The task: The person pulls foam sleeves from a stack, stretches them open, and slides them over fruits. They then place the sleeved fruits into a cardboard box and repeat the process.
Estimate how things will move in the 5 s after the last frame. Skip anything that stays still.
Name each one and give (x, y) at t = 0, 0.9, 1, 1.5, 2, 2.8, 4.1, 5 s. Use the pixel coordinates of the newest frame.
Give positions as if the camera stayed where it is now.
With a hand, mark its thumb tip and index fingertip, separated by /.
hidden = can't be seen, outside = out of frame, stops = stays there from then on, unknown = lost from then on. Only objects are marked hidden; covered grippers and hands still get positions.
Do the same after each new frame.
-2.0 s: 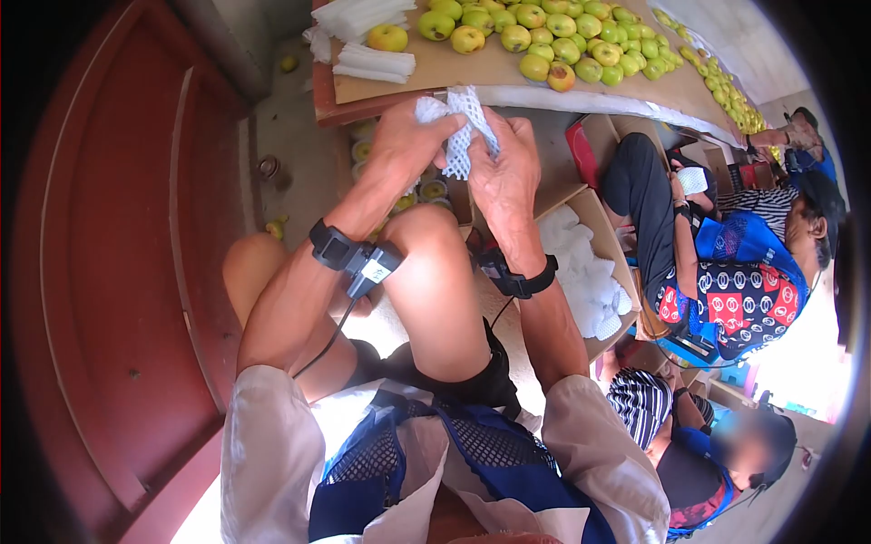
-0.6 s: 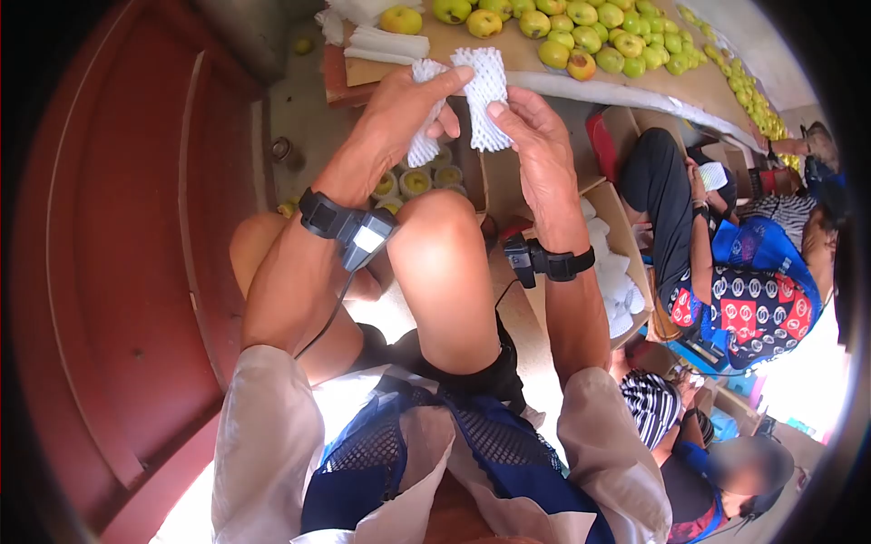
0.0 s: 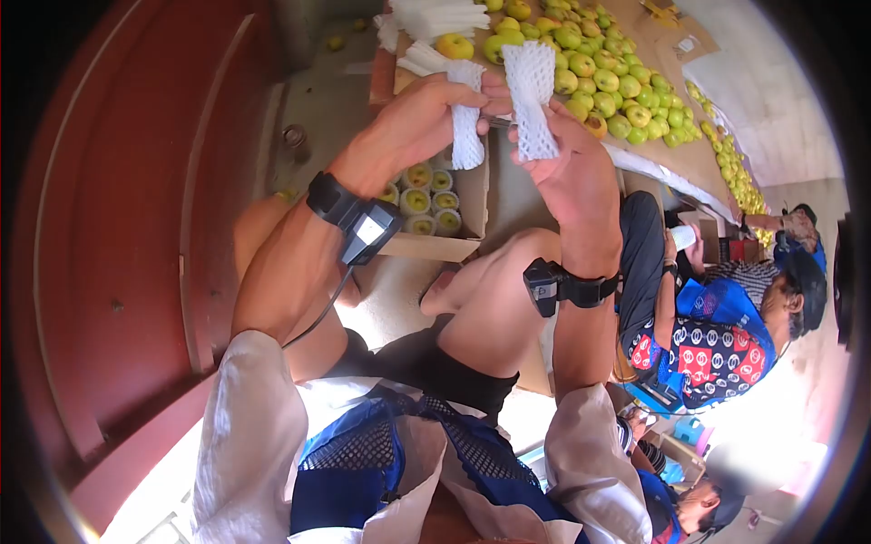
white foam net sleeve: (465, 117) (461, 137) (457, 138) (428, 125) (462, 87) (452, 201) (476, 31) (479, 131)
white foam net sleeve: (531, 99) (481, 130) (476, 130) (442, 121) (470, 88) (457, 201) (482, 35) (483, 140)
left hand: (482, 101)/(504, 88) (501, 110)/(506, 105) (491, 106)/(497, 101) (445, 87)/(453, 77) (473, 109)/(444, 80) (486, 199)/(463, 195) outside/(524, 12) (478, 31)/(484, 79)
right hand: (552, 113)/(524, 96) (492, 132)/(475, 118) (487, 133)/(478, 123) (446, 139)/(456, 121) (421, 145)/(447, 126) (421, 234)/(444, 212) (454, 68)/(454, 63) (462, 184)/(436, 191)

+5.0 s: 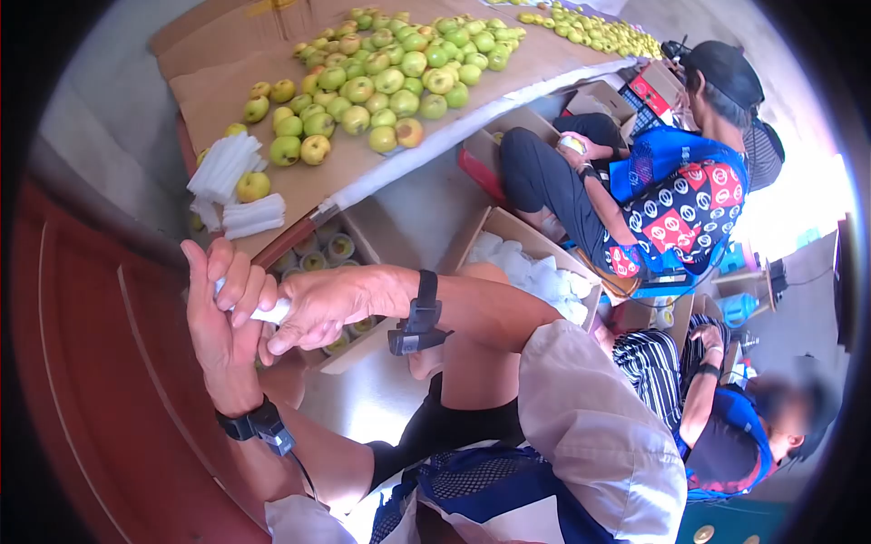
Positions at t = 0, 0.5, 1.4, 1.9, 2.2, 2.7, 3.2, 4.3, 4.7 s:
white foam net sleeve: (253, 305) (290, 298) (281, 336) (224, 293) (203, 267) (240, 244) (254, 233) stops
white foam net sleeve: (261, 307) (300, 302) (282, 340) (229, 295) (202, 259) (239, 236) (251, 226) (257, 222) (257, 221)
left hand: (186, 241)/(215, 277) (228, 224)/(254, 264) (219, 264)/(254, 311) (153, 263)/(177, 281) (133, 251)/(154, 256) (198, 226)/(207, 216) (248, 248)/(242, 233) (241, 243)/(239, 222) (239, 246)/(240, 228)
right hand: (276, 351)/(277, 359) (307, 349)/(302, 356) (310, 387)/(318, 401) (251, 324)/(246, 299) (211, 282)/(202, 246) (265, 246)/(258, 231) (270, 235)/(258, 228) (280, 223)/(267, 209) (277, 225)/(265, 211)

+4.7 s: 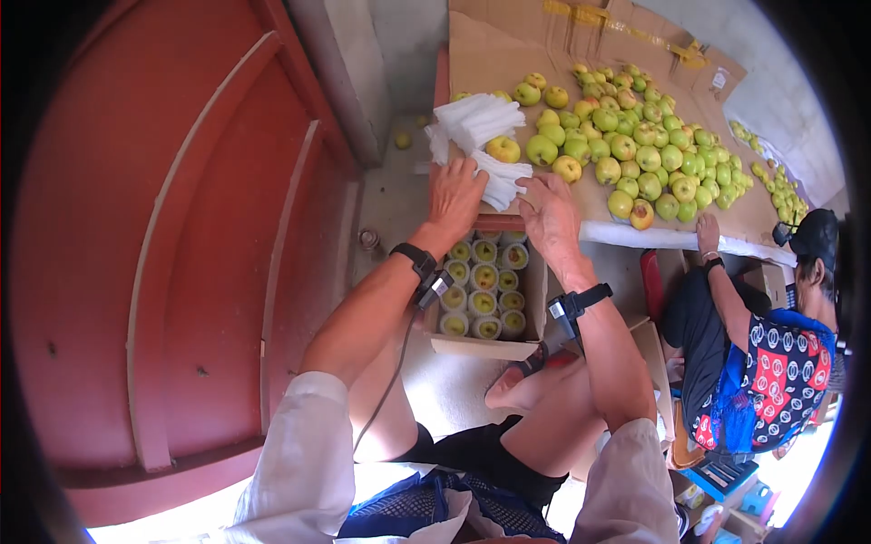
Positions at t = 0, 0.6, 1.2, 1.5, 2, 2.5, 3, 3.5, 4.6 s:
left hand: (469, 192)/(482, 180) (460, 186)/(476, 167) (479, 182)/(474, 181) (490, 179)/(485, 192) (516, 135)/(513, 159) (505, 149)/(507, 174) (487, 152)/(488, 175) (466, 152)/(474, 173) (581, 261)/(576, 283)
right hand: (523, 205)/(522, 186) (542, 200)/(541, 183) (546, 197)/(546, 179) (537, 178)/(542, 161) (553, 174)/(558, 159) (487, 207)/(491, 207) (474, 208)/(475, 204) (498, 205)/(488, 187) (622, 401)/(636, 382)

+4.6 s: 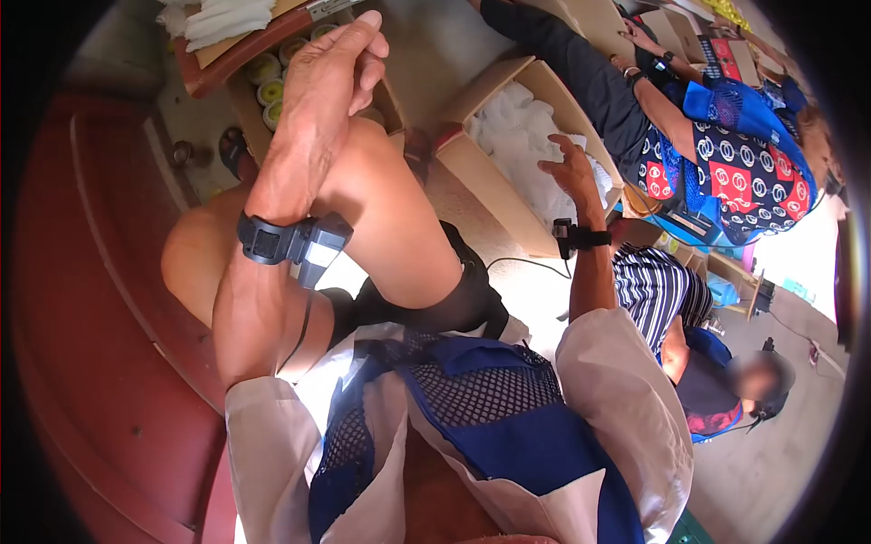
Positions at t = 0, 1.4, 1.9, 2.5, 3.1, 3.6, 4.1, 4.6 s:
white foam mesh sleeve: hidden (524, 106) (515, 45) outside (150, 8) (198, 2) outside (241, 7)
white foam mesh sleeve: hidden (520, 137) (513, 98) (428, 43) (241, 40) (279, 47) (308, 47) (289, 80)
left hand: (375, 18)/(383, 51) outside/(386, 35) (392, 11)/(402, 40) outside (130, 36)/(139, 36) (173, 38)/(182, 29) (213, 25)/outside (228, 43)/(235, 17)
right hand: (543, 164)/(552, 138) (530, 127)/(526, 127) (533, 85)/(515, 72) outside/(418, 4) outside outside outside (236, 36)/(243, 23)

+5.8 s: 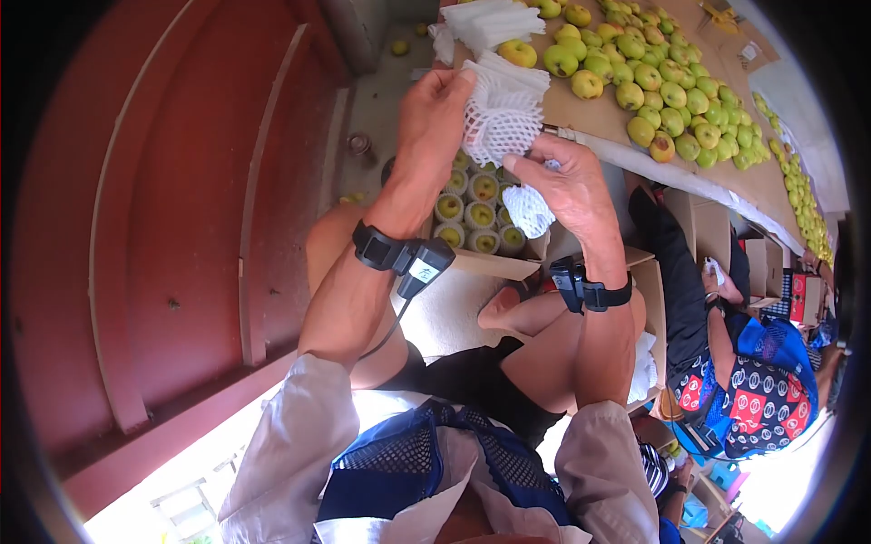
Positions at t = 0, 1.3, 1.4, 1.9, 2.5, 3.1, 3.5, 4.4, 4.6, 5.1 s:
white foam mesh sleeve: (501, 128) (521, 118) (526, 118) (517, 115) (502, 83) (502, 108) (508, 109) (508, 117) (504, 117) (481, 113)
white foam mesh sleeve: (528, 208) (563, 181) (565, 176) (553, 212) (517, 191) (536, 180) (539, 182) (532, 151) (529, 153) (517, 194)
left hand: (470, 73)/(475, 81) (493, 90)/(498, 86) (496, 90)/(504, 88) (486, 77)/(482, 74) (509, 91)/(518, 83) (509, 114)/(512, 96) (500, 97)/(511, 91) (525, 129)/(530, 122) (527, 124)/(534, 124) (489, 98)/(500, 94)
right hand: (506, 160)/(511, 160) (576, 115)/(563, 128) (583, 115)/(567, 128) (538, 153)/(536, 160) (518, 127)/(505, 134) (526, 134)/(537, 144) (526, 139)/(541, 142) (524, 146)/(533, 125) (521, 151)/(526, 129) (513, 145)/(520, 134)

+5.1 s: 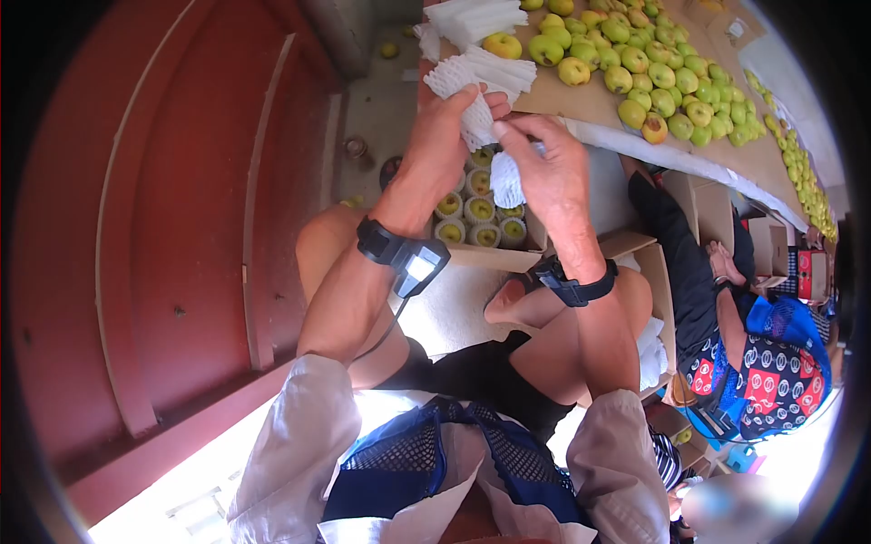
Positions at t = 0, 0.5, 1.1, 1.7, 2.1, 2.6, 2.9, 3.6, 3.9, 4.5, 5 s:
white foam mesh sleeve: (465, 103) (484, 114) (488, 126) (453, 129) (483, 132) (460, 126) (459, 130) (455, 96) (472, 100) (489, 107) (471, 131)
white foam mesh sleeve: (508, 180) (510, 196) (515, 217) (530, 151) (549, 133) (514, 124) (516, 124) (505, 91) (522, 99) (531, 108) (524, 123)
left hand: (472, 89)/(484, 84) (493, 91)/(509, 95) (502, 91)/(520, 106) (492, 95)/(494, 102) (526, 136)/(525, 123) (490, 96)/(496, 86) (494, 97)/(500, 89) (483, 69)/(482, 66) (504, 85)/(500, 83) (507, 110)/(503, 97) (477, 93)/(488, 81)
right hand: (499, 131)/(506, 121) (493, 146)/(486, 142) (501, 174)/(485, 164) (548, 113)/(527, 107) (562, 91)/(538, 90) (544, 99)/(518, 88) (558, 96)/(531, 79) (546, 97)/(538, 99) (541, 99)/(538, 101) (539, 106)/(538, 110) (565, 108)/(559, 121)

